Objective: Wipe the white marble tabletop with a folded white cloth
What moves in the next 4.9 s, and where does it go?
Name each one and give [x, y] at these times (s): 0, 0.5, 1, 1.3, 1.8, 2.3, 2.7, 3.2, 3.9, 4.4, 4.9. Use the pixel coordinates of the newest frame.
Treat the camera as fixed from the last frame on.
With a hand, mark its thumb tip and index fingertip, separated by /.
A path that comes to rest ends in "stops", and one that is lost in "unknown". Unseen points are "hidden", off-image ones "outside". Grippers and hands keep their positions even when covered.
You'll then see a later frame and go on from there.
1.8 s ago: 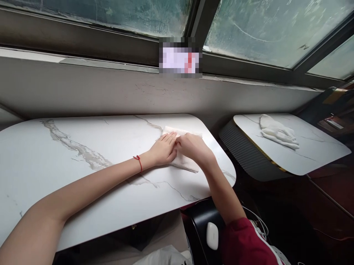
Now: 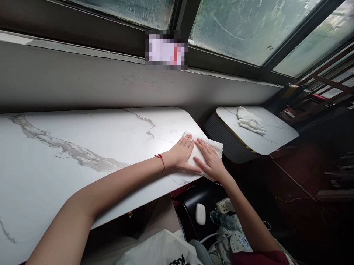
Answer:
folded white cloth: [199, 155] [192, 133] [179, 119] [174, 117] [173, 115] [172, 117] [164, 121] [164, 148] [162, 162] [142, 130] [128, 121]
left hand: [201, 173]/[194, 141] [197, 146]/[187, 122] [183, 128]/[174, 111] [176, 124]/[169, 109] [178, 123]/[168, 109] [174, 125]/[166, 113] [165, 134]/[157, 117] [168, 166]/[155, 143] [164, 182]/[154, 156] [147, 145]/[135, 127] [132, 134]/[118, 118]
right hand: [194, 158]/[194, 141] [188, 135]/[186, 123] [175, 119]/[173, 111] [169, 115]/[168, 109] [170, 114]/[167, 108] [169, 117]/[166, 110] [160, 122]/[159, 115] [161, 150]/[155, 138] [158, 164]/[152, 149] [139, 133]/[135, 124] [124, 122]/[119, 114]

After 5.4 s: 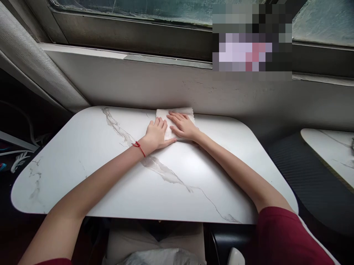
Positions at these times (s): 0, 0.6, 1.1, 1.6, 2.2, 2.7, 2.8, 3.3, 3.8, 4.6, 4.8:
folded white cloth: [174, 124] [165, 171] [144, 180] [132, 136] [131, 118] [131, 119] [130, 120] [110, 138] [91, 163] [74, 182] [70, 181]
left hand: [176, 140]/[165, 122] [159, 195]/[152, 169] [133, 202]/[130, 176] [122, 147]/[117, 134] [124, 126]/[120, 116] [122, 126]/[120, 120] [119, 125]/[119, 122] [104, 123]/[106, 129] [80, 146]/[87, 143] [75, 199]/[50, 177] [69, 193]/[48, 175]
right hand: [170, 126]/[167, 117] [157, 182]/[148, 157] [133, 193]/[128, 169] [123, 141]/[121, 130] [125, 120]/[123, 114] [125, 121]/[123, 115] [124, 122]/[122, 116] [102, 144]/[102, 132] [79, 171]/[78, 156] [61, 197]/[63, 191] [62, 195]/[65, 187]

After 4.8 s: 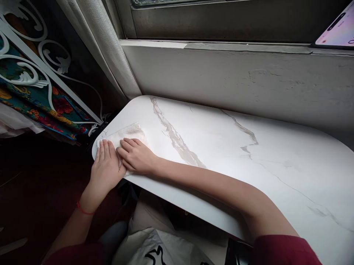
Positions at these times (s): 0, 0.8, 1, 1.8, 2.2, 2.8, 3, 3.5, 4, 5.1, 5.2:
folded white cloth: [123, 149] [144, 109] [148, 106] [154, 103] [157, 114] [157, 161] [160, 165] [176, 146] [192, 118] [205, 122] [208, 127]
left hand: [121, 159]/[110, 141] [143, 111]/[137, 102] [147, 105]/[143, 97] [151, 102]/[149, 95] [153, 115]/[153, 104] [152, 159]/[155, 140] [156, 165]/[158, 144] [174, 142]/[174, 127] [191, 116]/[188, 105] [201, 122]/[202, 111] [205, 127]/[205, 115]
right hand: [118, 158]/[119, 153] [143, 115]/[140, 106] [148, 110]/[146, 102] [152, 108]/[152, 99] [152, 123]/[154, 111] [149, 174]/[155, 153] [153, 180]/[155, 158] [171, 154]/[172, 136] [189, 123]/[189, 109] [200, 130]/[200, 114] [205, 135]/[203, 119]

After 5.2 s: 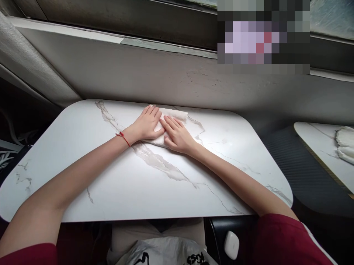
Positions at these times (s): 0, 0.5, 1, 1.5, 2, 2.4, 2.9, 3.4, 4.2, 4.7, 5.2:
folded white cloth: [166, 127] [188, 165] [191, 186] [185, 150] [183, 118] [184, 118] [185, 120] [187, 127] [225, 184] [225, 184] [221, 148]
left hand: [164, 128]/[161, 117] [191, 164]/[182, 141] [193, 184]/[191, 157] [185, 145]/[179, 128] [183, 115]/[179, 107] [183, 114]/[179, 107] [184, 118]/[179, 109] [189, 126]/[182, 115] [221, 181]/[218, 159] [222, 183]/[220, 160] [221, 146]/[217, 131]
right hand: [166, 136]/[160, 121] [194, 159]/[187, 157] [197, 190]/[189, 171] [189, 150]/[178, 137] [186, 117]/[179, 111] [185, 116]/[179, 109] [186, 119]/[181, 112] [190, 129]/[185, 120] [226, 190]/[220, 170] [226, 191]/[225, 169] [223, 150]/[217, 135]

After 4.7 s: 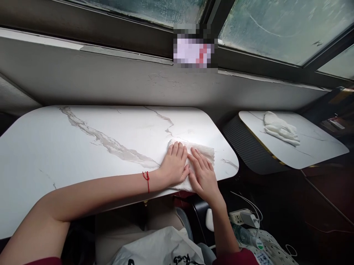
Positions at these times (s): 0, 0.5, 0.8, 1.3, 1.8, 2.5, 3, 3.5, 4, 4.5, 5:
folded white cloth: [190, 165] [186, 138] [183, 121] [179, 115] [188, 115] [216, 145] [214, 146] [193, 121] [187, 114] [186, 114] [180, 137]
left hand: [188, 165]/[185, 147] [186, 136]/[183, 125] [182, 119]/[179, 112] [179, 114]/[175, 108] [188, 113]/[184, 108] [217, 144]/[213, 131] [215, 146]/[212, 133] [193, 119]/[191, 111] [187, 111]/[184, 108] [185, 114]/[183, 107] [177, 135]/[175, 124]
right hand: [191, 170]/[187, 152] [188, 140]/[183, 128] [183, 122]/[179, 114] [181, 117]/[176, 109] [191, 115]/[185, 109] [220, 146]/[214, 134] [217, 148]/[212, 137] [194, 122]/[192, 114] [188, 114]/[184, 107] [188, 115]/[184, 108] [180, 137]/[176, 126]

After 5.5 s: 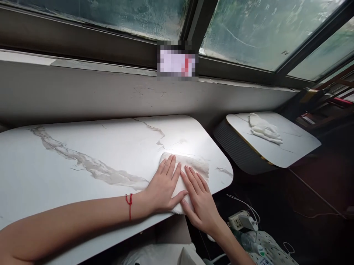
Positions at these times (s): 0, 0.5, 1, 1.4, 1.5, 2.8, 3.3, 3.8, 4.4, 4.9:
folded white cloth: [183, 182] [177, 171] [158, 140] [144, 129] [144, 129] [140, 198] [137, 201] [116, 180] [90, 142] [79, 138]
left hand: [185, 191]/[181, 165] [180, 178]/[174, 155] [159, 144]/[155, 130] [147, 131]/[141, 121] [145, 130]/[140, 120] [143, 204]/[136, 174] [140, 209]/[125, 172] [113, 190]/[105, 159] [85, 152]/[73, 135] [73, 147]/[64, 139]
right hand: [181, 198]/[182, 171] [168, 195]/[173, 160] [152, 157]/[153, 133] [141, 144]/[141, 123] [140, 143]/[140, 123] [140, 227]/[134, 185] [144, 219]/[147, 179] [127, 197]/[126, 160] [96, 153]/[101, 131] [85, 148]/[92, 128]

